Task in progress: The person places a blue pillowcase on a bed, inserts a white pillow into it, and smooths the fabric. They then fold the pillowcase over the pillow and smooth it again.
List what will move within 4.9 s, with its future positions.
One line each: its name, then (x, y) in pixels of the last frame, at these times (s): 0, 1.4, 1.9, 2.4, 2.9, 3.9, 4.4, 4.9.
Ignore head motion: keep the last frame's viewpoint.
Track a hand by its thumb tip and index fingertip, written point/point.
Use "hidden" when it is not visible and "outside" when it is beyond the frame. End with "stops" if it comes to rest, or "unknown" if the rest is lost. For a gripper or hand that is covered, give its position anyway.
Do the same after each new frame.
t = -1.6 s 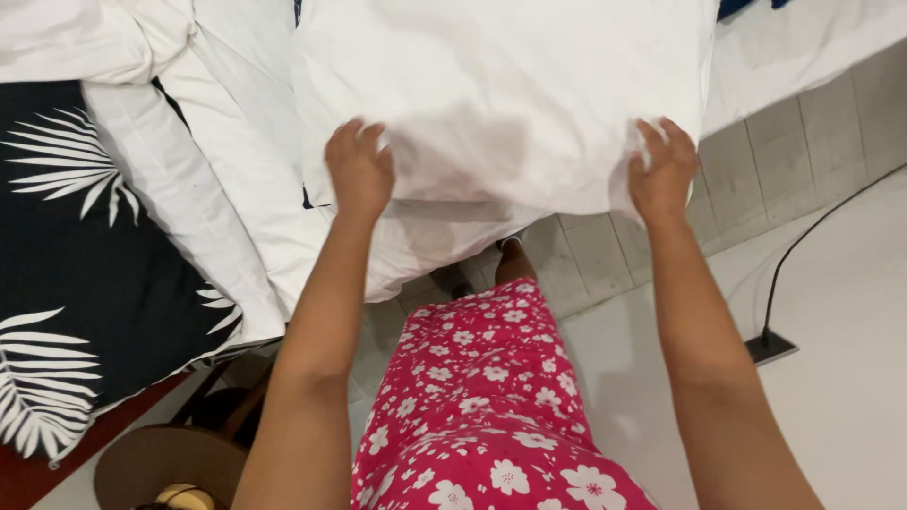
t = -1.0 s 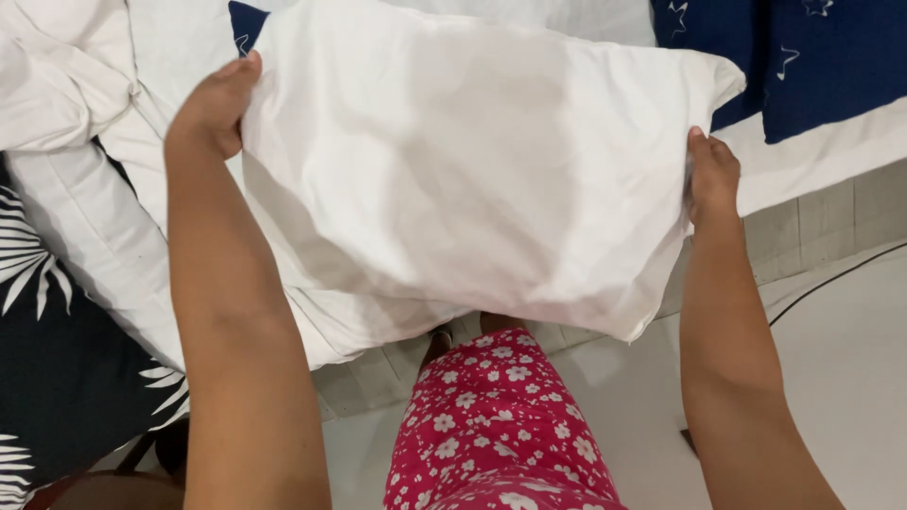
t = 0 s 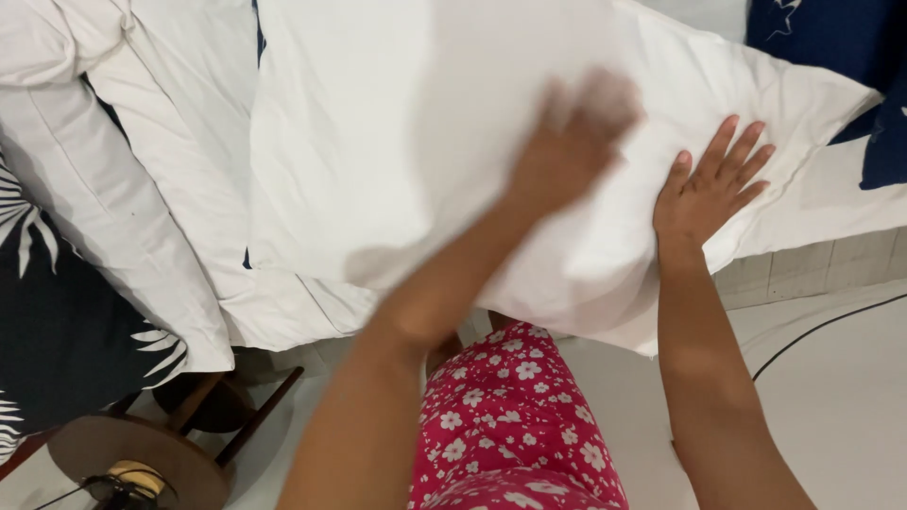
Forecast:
left hand: (608, 154)/(614, 94) (569, 186)/(549, 130) (229, 233)/(201, 216) (217, 229)/(197, 216) (522, 86)/(513, 40) (216, 112)/(188, 91) (432, 7)/outside outside
right hand: (685, 149)/(733, 118) (531, 121)/(563, 67) (373, 163)/(391, 114) (490, 85)/(525, 34) (524, 82)/(565, 32) outside (505, 23)/outside (523, 7)/outside

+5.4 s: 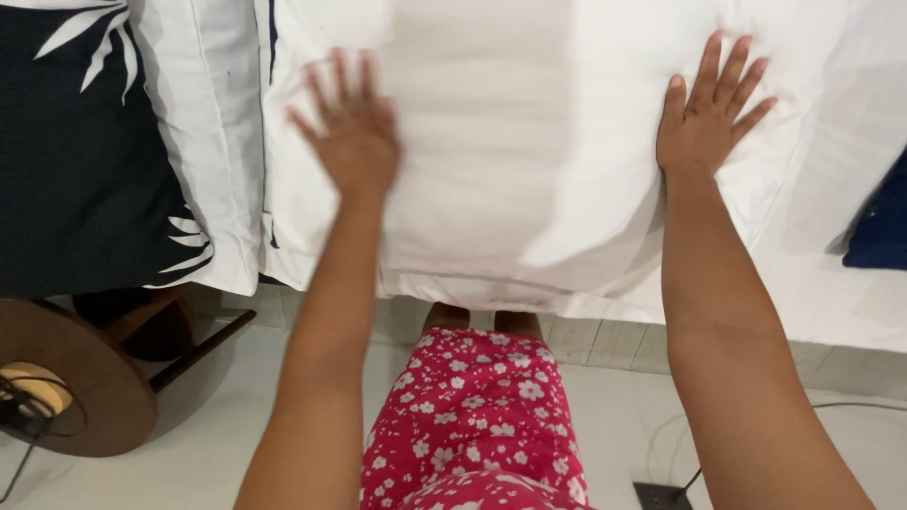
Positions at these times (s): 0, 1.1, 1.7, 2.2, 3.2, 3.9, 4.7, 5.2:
white pillowcase: (517, 120) (543, 108) (564, 157) (575, 71) (576, 128) stops
left hand: (393, 102)/(373, 55) (322, 204)/(302, 190) (238, 168)/(231, 130) (277, 107)/(284, 110) (640, 177)/(654, 119) (354, 109)/(316, 71) (689, 156)/(712, 108) (399, 40)/outside
right hand: (678, 75)/(719, 34) (766, 252)/(772, 256) outside (831, 188)/(827, 170) (745, 157)/(797, 119) (538, 140)/(562, 86) (787, 131)/(846, 99) (500, 162)/(517, 101)

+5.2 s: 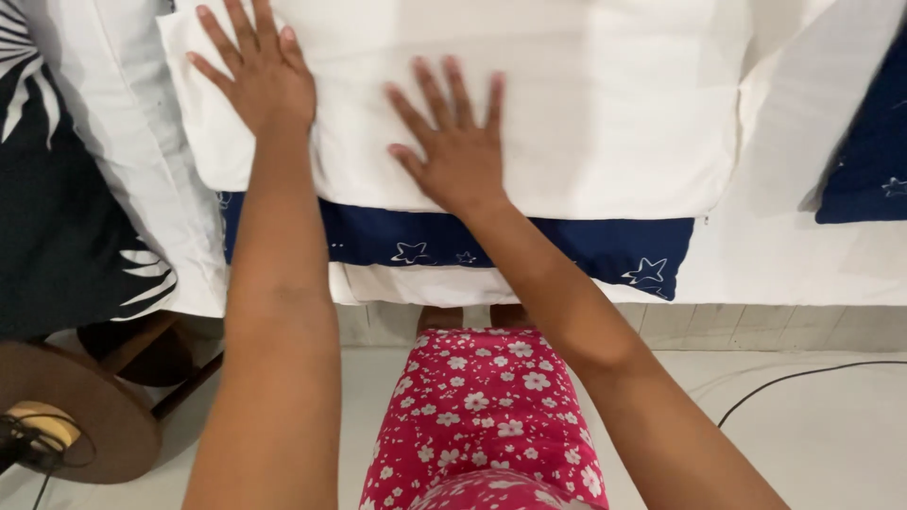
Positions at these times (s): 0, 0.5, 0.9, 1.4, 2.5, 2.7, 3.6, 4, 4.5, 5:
white pillowcase: (468, 92) (468, 92) (468, 92) (419, 78) (428, 173) (496, 176) (590, 164) (669, 174) (878, 187) (649, 65)
left hand: (284, 30)/outside (299, 20)/outside (509, 97)/(502, 37) (200, 105)/(151, 118) (182, 228)/(173, 199) (350, 186)/(331, 141) (467, 113)/(413, 92) (584, 240)/(594, 211) (579, 254)/(590, 238) (192, 42)/outside

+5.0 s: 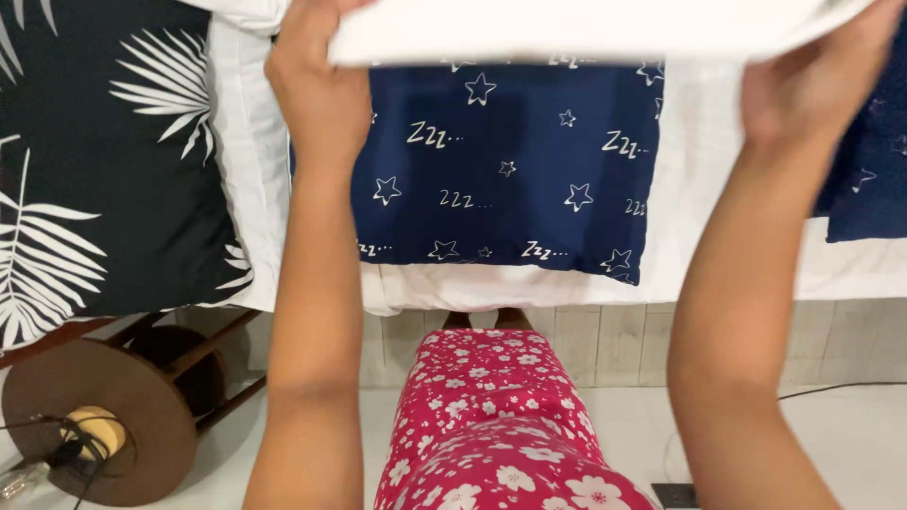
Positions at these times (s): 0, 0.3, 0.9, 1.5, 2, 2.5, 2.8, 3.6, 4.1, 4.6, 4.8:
white pillowcase: (581, 25) (448, 136) (464, 162) (486, 144) (483, 121) (488, 95) (471, 114) stops
left hand: (354, 34)/outside (308, 246)/(326, 224) (344, 234)/(330, 228) (362, 91)/(342, 73) (371, 74)/(357, 59) (352, 53)/(351, 46) (323, 80)/(343, 91) (421, 158)/(393, 134) (421, 109)/(403, 82) (398, 125)/(377, 96) (397, 124)/(379, 94)
right hand: outside (546, 243)/(570, 211) (598, 219)/(612, 211) (629, 123)/(644, 105) (605, 100)/(625, 101) (635, 67)/(644, 51) (638, 92)/(646, 95) (603, 176)/(613, 153) (572, 150)/(597, 121) (459, 123)/(459, 91) (549, 94)/(565, 67)

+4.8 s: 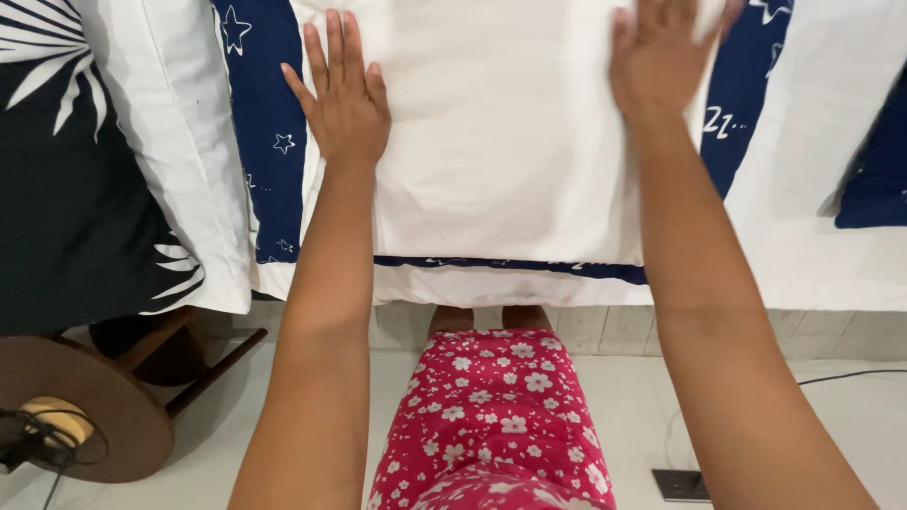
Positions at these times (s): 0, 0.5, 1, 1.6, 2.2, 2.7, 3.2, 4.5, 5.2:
left hand: (378, 63)/(351, 16) (618, 41)/outside (436, 2)/outside (360, 90)/(335, 45) (347, 91)/(319, 47) (611, 177)/(599, 126) (366, 185)/(339, 149) (373, 117)/(345, 74) (615, 107)/(608, 56)
right hand: (601, 19)/outside (634, 27)/outside (635, 23)/outside (650, 27)/outside (517, 165)/(533, 116) (645, 143)/(683, 105) (652, 139)/(692, 102) (416, 187)/(408, 136) (640, 66)/(671, 20)

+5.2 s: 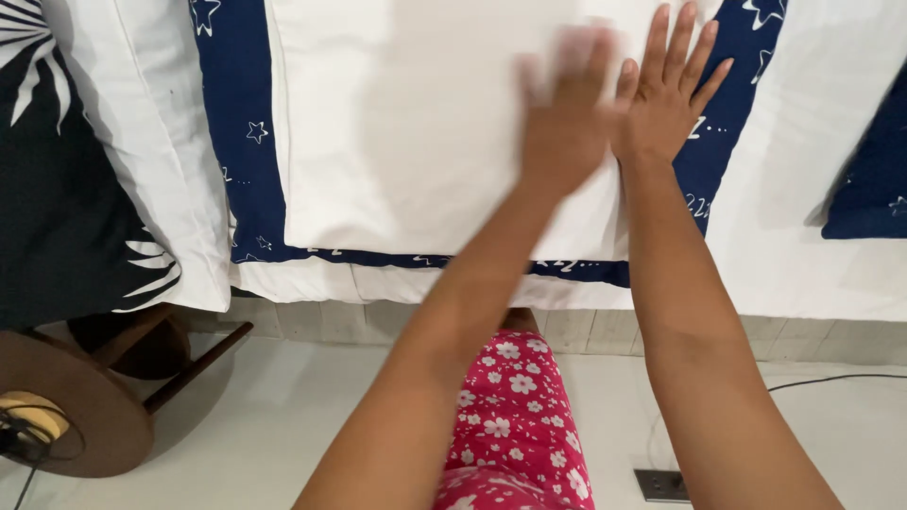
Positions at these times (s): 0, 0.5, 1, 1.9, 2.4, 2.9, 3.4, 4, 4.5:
white pillowcase: (461, 113) (461, 113) (476, 136) (409, 73) (412, 236) stops
left hand: (603, 102)/(598, 47) outside (310, 27)/outside (146, 57)/outside (333, 179)/(335, 158) (458, 121)/(439, 70) (318, 123)/(285, 80) (423, 126)/(377, 81) (393, 66)/(376, 19)
right hand: (631, 60)/(665, 12) (629, 66)/(657, 17) (655, 47)/outside (879, 31)/outside (687, 180)/(675, 159) (582, 145)/(624, 100) (371, 173)/(364, 117) (617, 172)/(650, 134) (610, 173)/(642, 133)

